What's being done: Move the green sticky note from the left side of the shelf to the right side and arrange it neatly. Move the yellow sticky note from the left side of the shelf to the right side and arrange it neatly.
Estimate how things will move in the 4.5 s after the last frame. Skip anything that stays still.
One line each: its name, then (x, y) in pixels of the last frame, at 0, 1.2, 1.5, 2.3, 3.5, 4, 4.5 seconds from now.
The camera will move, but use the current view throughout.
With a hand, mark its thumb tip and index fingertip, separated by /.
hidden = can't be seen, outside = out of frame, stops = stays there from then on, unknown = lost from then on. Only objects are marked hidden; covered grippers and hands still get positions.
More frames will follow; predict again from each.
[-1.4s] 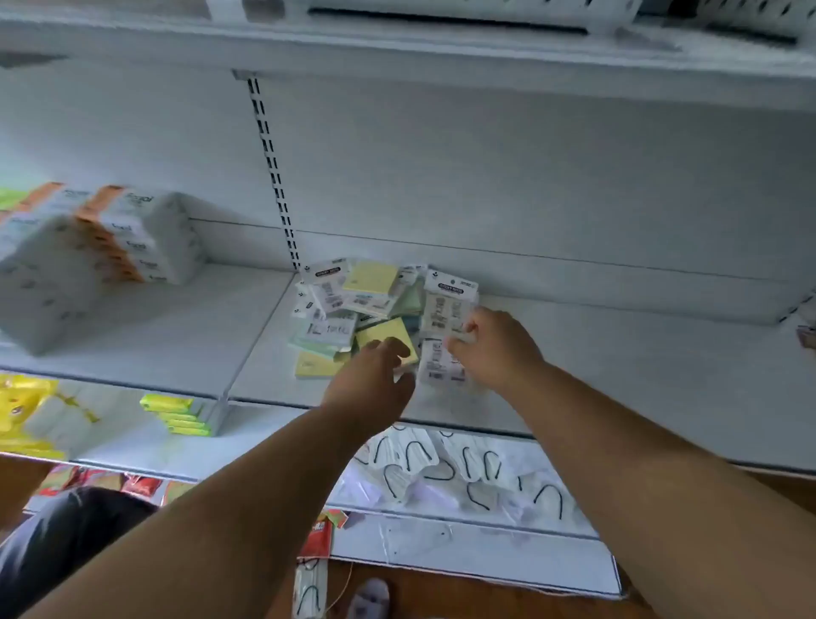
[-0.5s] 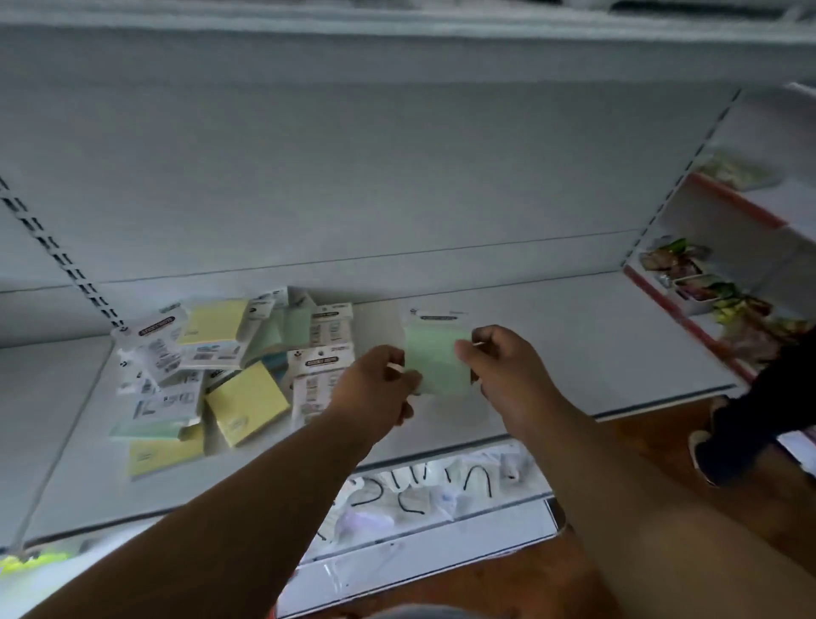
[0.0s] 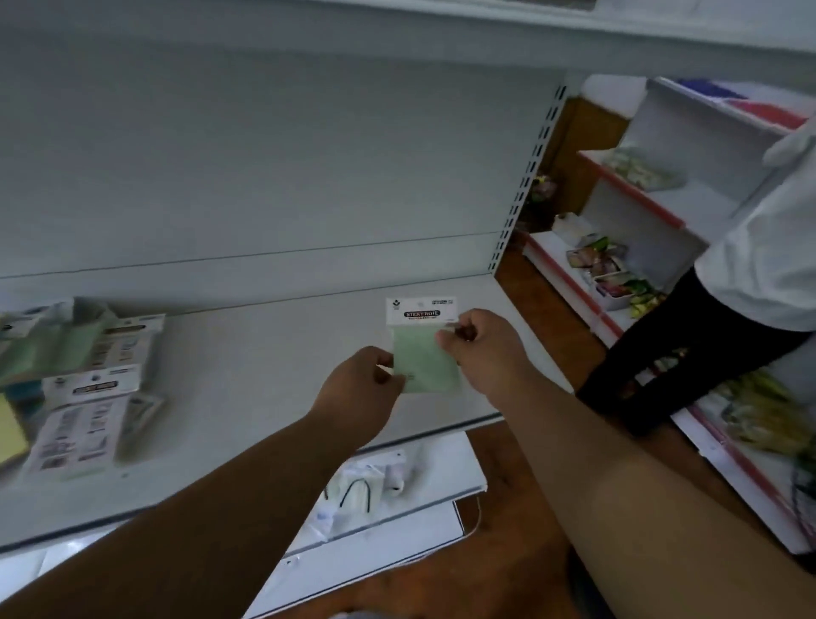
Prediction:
green sticky note pack: (425, 347) (483, 300) (483, 300) (483, 300) hidden hidden hidden
green sticky note pack: (83, 428) (83, 428) (83, 428) (111, 392) (474, 298) (486, 299) (486, 299)
yellow sticky note pack: hidden hidden hidden hidden hidden (176, 395) (83, 426)
left hand: (400, 372)/(396, 365) (414, 344)/(410, 345) (213, 413)/(210, 405) (27, 435)/(68, 426) (469, 313)/(460, 311) (422, 330)/(411, 329) (124, 451)/(105, 424)
right hand: (438, 330)/(454, 337) (424, 305)/(438, 305) (251, 375)/(266, 375) (145, 381)/(144, 391) (491, 283)/(505, 289) (441, 299)/(454, 304) (172, 395)/(173, 407)

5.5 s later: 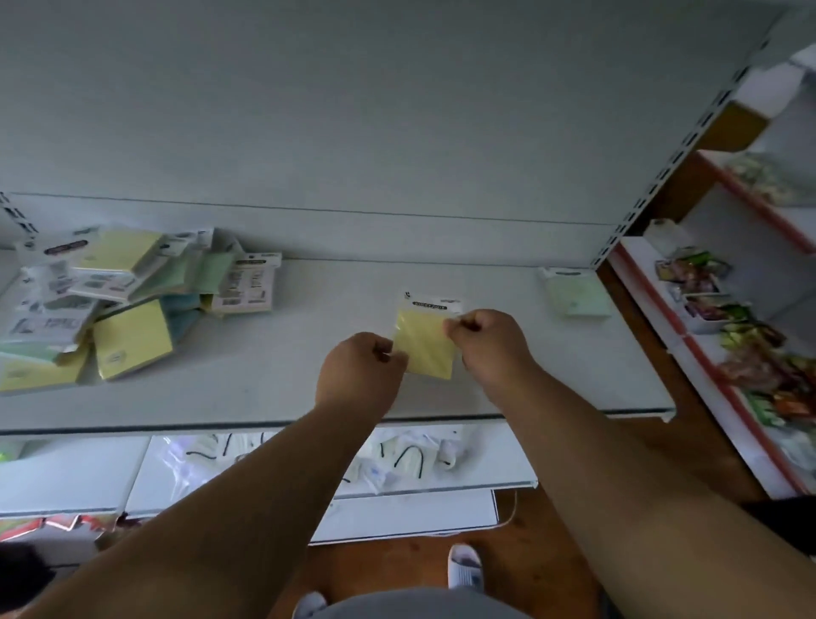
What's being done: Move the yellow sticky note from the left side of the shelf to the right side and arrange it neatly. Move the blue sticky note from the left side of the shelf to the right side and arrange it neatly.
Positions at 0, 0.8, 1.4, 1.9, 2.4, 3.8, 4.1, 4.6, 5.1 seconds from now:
yellow sticky note pack: (426, 338) (489, 291) stops
yellow sticky note pack: (131, 338) (131, 338) (131, 338) (195, 326) (412, 316) (515, 291) stops
blue sticky note pack: (247, 285) (247, 285) (247, 285) (247, 285) (247, 285) (247, 285) (247, 270) (317, 300) (429, 285)
left hand: (399, 350)/(393, 357) (472, 301)/(453, 300) (130, 360)/(121, 338) (155, 349)/(152, 339) (384, 331)/(380, 314) (245, 307)/(238, 289) (242, 303)/(233, 288) (296, 330)/(300, 320) (415, 304)/(400, 293)
right hand: (443, 321)/(449, 335) (500, 273)/(507, 276) (176, 317)/(185, 324) (207, 319)/(210, 330) (426, 298)/(436, 307) (273, 287)/(284, 289) (255, 281)/(240, 288) (338, 295)/(342, 304) (453, 277)/(457, 291)

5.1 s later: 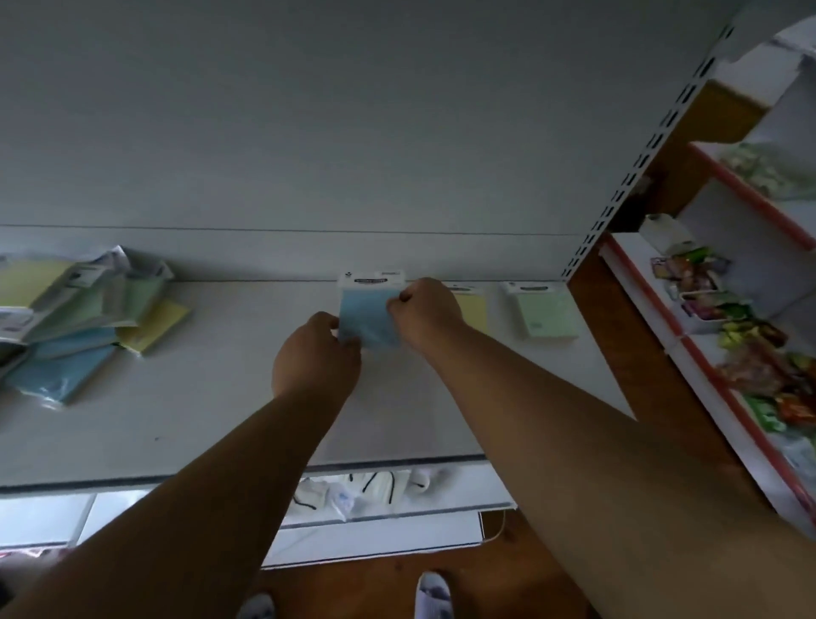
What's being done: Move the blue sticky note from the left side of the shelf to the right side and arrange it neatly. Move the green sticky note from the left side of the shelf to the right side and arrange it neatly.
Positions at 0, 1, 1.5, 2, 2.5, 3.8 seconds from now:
yellow sticky note pack: (28, 282) (28, 282) (61, 279) (314, 304) (456, 302) (454, 303)
green sticky note pack: (12, 321) (12, 321) (12, 321) (12, 321) hidden (29, 295)
left hand: (351, 333)/(337, 321) (28, 347)/(2, 309) outside/(15, 296) (275, 324)/(273, 342) (439, 311)/(428, 311) outside
right hand: (394, 301)/(400, 316) (97, 307)/(106, 313) (68, 277)/(93, 272) (327, 303)/(343, 303) (474, 290)/(486, 287) (38, 327)/(10, 324)

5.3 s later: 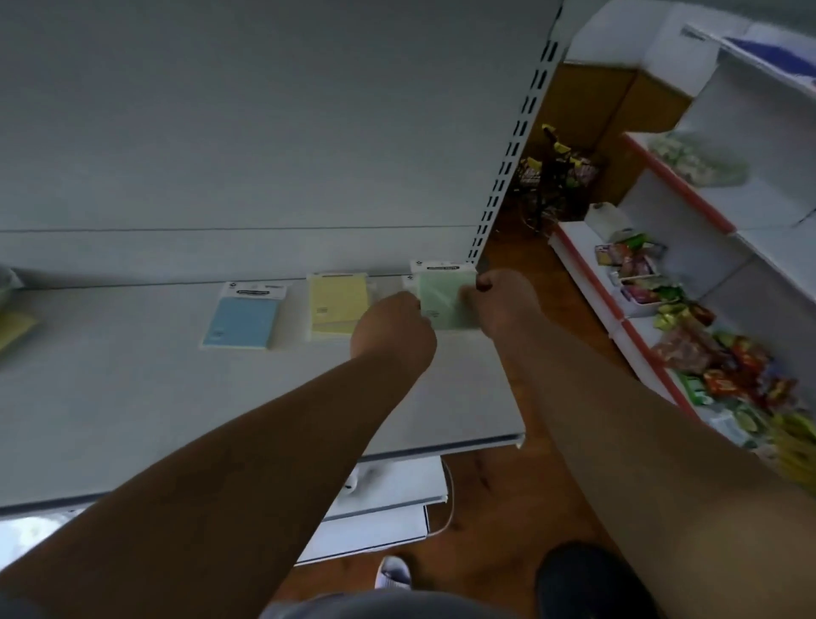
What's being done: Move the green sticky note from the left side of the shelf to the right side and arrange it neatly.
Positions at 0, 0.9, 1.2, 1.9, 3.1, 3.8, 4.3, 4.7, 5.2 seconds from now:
green sticky note pack: hidden outside outside outside (436, 299) (480, 295) stops
green sticky note pack: hidden hidden hidden outside outside outside outside outside (204, 320)
left hand: (420, 314)/(417, 308) (256, 349)/(261, 334) outside outside (431, 308)/(411, 313) (73, 353)/(71, 365) outside outside (128, 346)/(134, 347)
right hand: (465, 286)/(471, 299) (289, 301)/(297, 308) outside/(1, 353) outside (457, 284)/(471, 287) (114, 317)/(124, 322) outside outside (181, 303)/(201, 301)

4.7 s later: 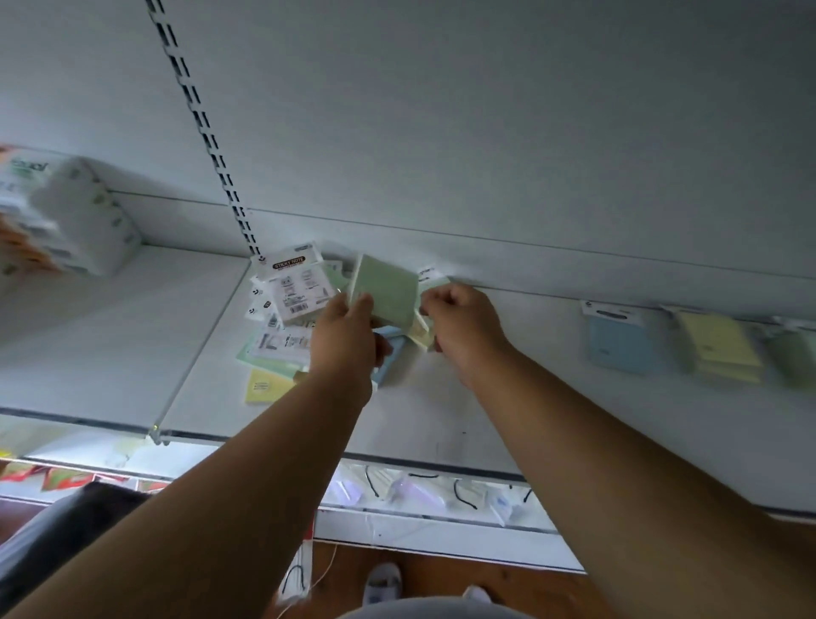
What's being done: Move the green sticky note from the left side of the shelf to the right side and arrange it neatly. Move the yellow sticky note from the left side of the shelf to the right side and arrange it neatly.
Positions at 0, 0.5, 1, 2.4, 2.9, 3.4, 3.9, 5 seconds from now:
green sticky note pack: (385, 291) (611, 340) outside stops
green sticky note pack: (423, 297) (423, 297) (423, 297) (436, 299) (532, 344) outside outside outside
yellow sticky note pack: (420, 332) (420, 332) (420, 332) (420, 332) (420, 332) (420, 332) (420, 332) (432, 320)
left hand: (362, 302)/(372, 307) (593, 357)/(585, 357) outside (432, 343)/(430, 331) (513, 377)/(511, 362) outside outside (425, 351)/(425, 348)
right hand: (424, 299)/(418, 305) (645, 329)/(656, 329) outside (464, 318)/(460, 313) (565, 368)/(574, 357) outside outside (448, 321)/(459, 313)

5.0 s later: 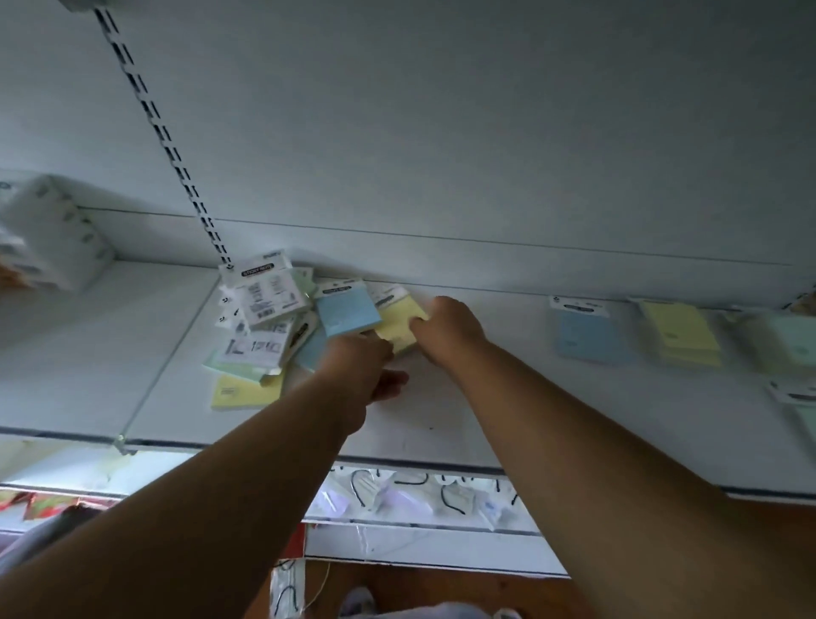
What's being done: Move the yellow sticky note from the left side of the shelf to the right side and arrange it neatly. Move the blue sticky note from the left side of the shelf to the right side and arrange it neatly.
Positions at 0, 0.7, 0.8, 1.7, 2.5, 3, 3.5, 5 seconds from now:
yellow sticky note pack: (400, 320) (645, 391) (679, 407) (722, 418) stops
blue sticky note pack: (347, 308) (347, 308) (347, 308) (347, 308) (384, 318) (579, 334) (576, 320) (576, 320)
blue sticky note pack: (312, 352) (312, 352) (312, 352) (312, 352) (312, 352) (312, 352) (312, 352) (602, 411)
left hand: (390, 349)/(390, 345) (643, 402)/(629, 394) (680, 418)/(653, 403) (541, 400)/(527, 406) (353, 334)/(349, 334) (546, 353)/(545, 345) (545, 352)/(531, 348) (590, 436)/(572, 427)
right hand: (415, 319)/(428, 313) (668, 384)/(686, 391) (702, 399)/(724, 403) (561, 381)/(579, 386) (397, 318)/(412, 334) (603, 320)/(609, 335) (566, 327)/(583, 334) (627, 404)/(655, 413)

